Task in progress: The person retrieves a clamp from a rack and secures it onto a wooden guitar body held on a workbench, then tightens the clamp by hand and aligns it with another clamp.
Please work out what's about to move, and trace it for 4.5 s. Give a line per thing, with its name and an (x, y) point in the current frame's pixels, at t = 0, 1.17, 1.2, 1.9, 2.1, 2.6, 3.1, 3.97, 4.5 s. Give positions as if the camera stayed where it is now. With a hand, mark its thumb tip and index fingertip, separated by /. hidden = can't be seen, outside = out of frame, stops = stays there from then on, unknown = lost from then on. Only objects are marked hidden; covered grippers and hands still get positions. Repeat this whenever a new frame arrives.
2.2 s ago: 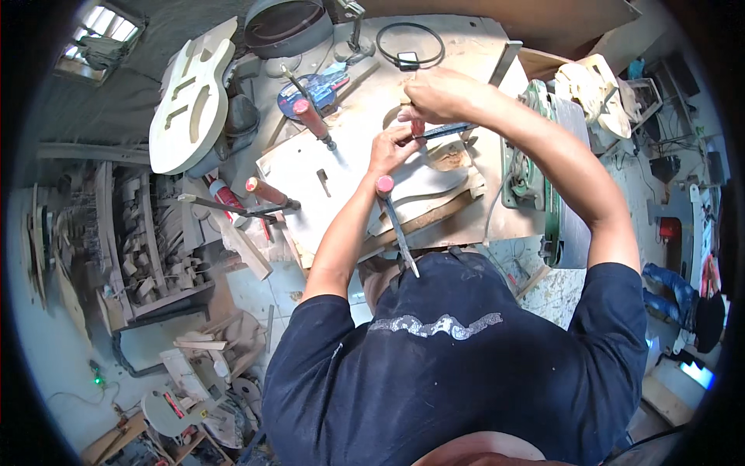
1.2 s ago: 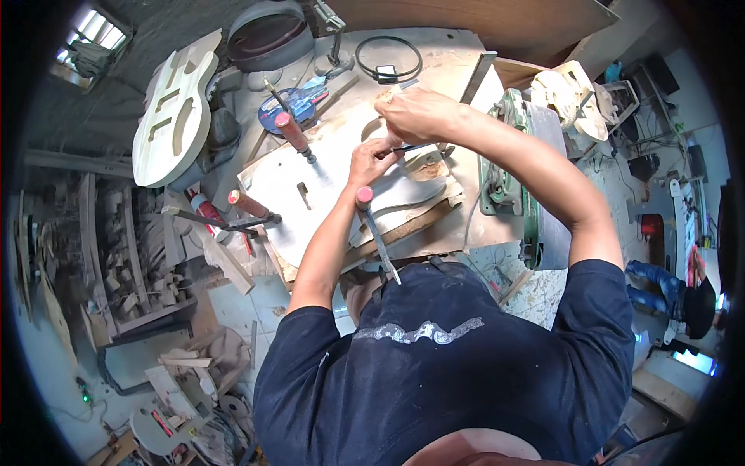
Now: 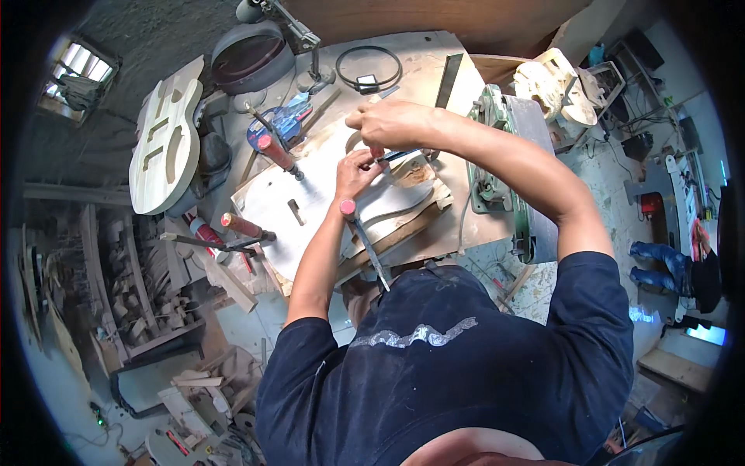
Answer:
right hand: (379, 150)/(369, 138) (427, 147)/(423, 140) (429, 144)/(427, 138) (374, 152)/(359, 139) (367, 146)/(368, 129) (430, 108)/(430, 110) (434, 136)/(429, 139) (380, 147)/(362, 110) (376, 147)/(363, 131)

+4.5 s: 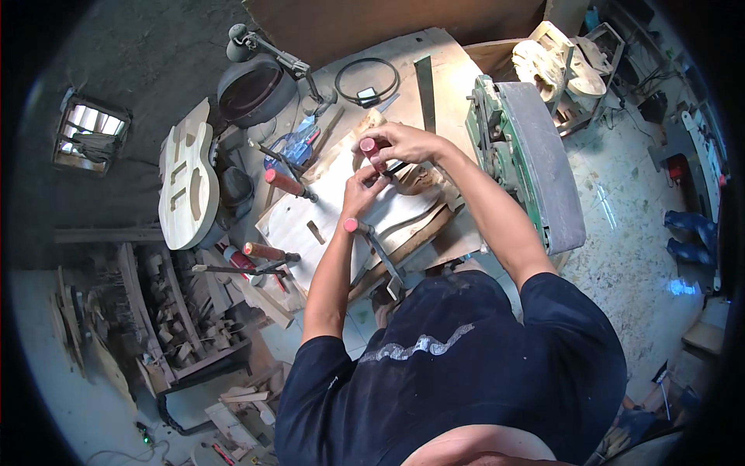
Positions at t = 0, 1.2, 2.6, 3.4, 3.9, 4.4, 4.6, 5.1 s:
red-handled bar clamp with blue arm: (399, 167) (422, 153) (431, 134) (422, 147) (432, 138) (420, 151) (431, 141) (417, 156)
right hand: (374, 163)/(360, 150) (344, 170)/(360, 169) (367, 172)/(376, 162) (358, 168)/(373, 168) (364, 172)/(376, 164) (358, 156)/(371, 160) (357, 177)/(376, 167) (350, 143)/(363, 158)

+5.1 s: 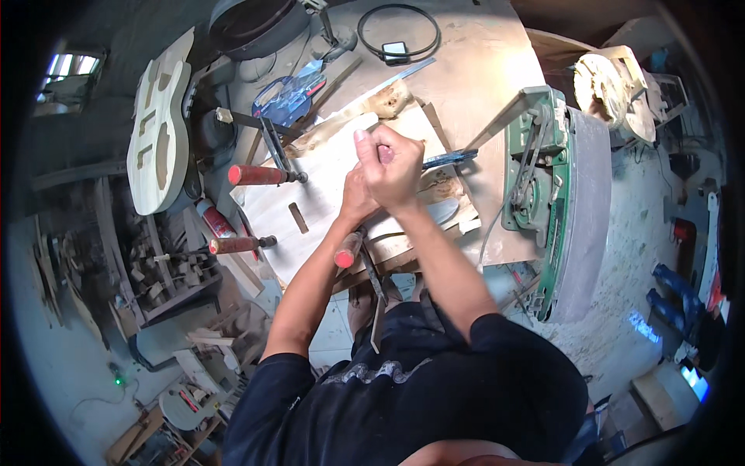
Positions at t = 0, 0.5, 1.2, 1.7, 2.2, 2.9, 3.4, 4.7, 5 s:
red-handled bar clamp with blue arm: (445, 160) (449, 160) (452, 158) (462, 156) (452, 159) (452, 160) (387, 206) (357, 208) (357, 208)
left hand: (396, 180)/(392, 167) (393, 182)/(392, 166) (397, 181)/(396, 170) (393, 177)/(389, 162) (393, 181)/(393, 167) (403, 180)/(404, 166) (329, 191)/(328, 183) (315, 134)/(324, 133) (313, 134)/(321, 134)
right hand: (363, 132)/(375, 154) (356, 162)/(372, 175) (363, 147)/(378, 164) (365, 187)/(393, 177) (360, 155)/(378, 163) (374, 134)/(388, 156) (342, 142)/(366, 144) (282, 156)/(282, 138) (263, 168)/(272, 162)

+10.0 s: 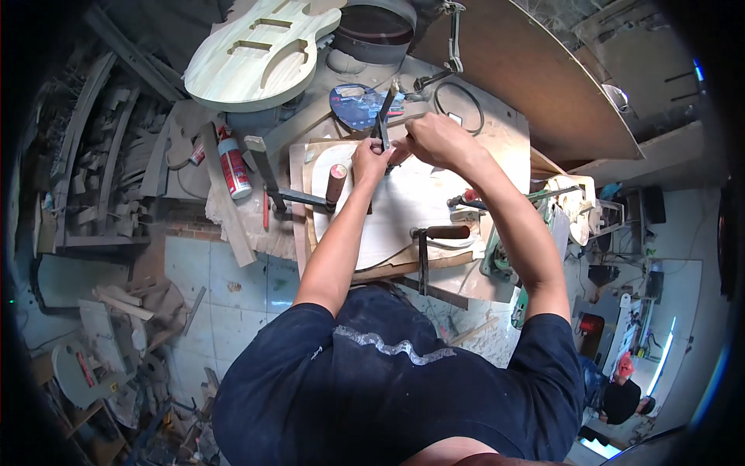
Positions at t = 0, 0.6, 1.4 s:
red-handled bar clamp with dark arm: (383, 134) (383, 135) (390, 148)
left hand: (392, 151)/(380, 146) (395, 150)/(377, 137) (398, 99)/(387, 105)
right hand: (406, 145)/(421, 140) (425, 155)/(408, 154) (415, 156)/(411, 146)

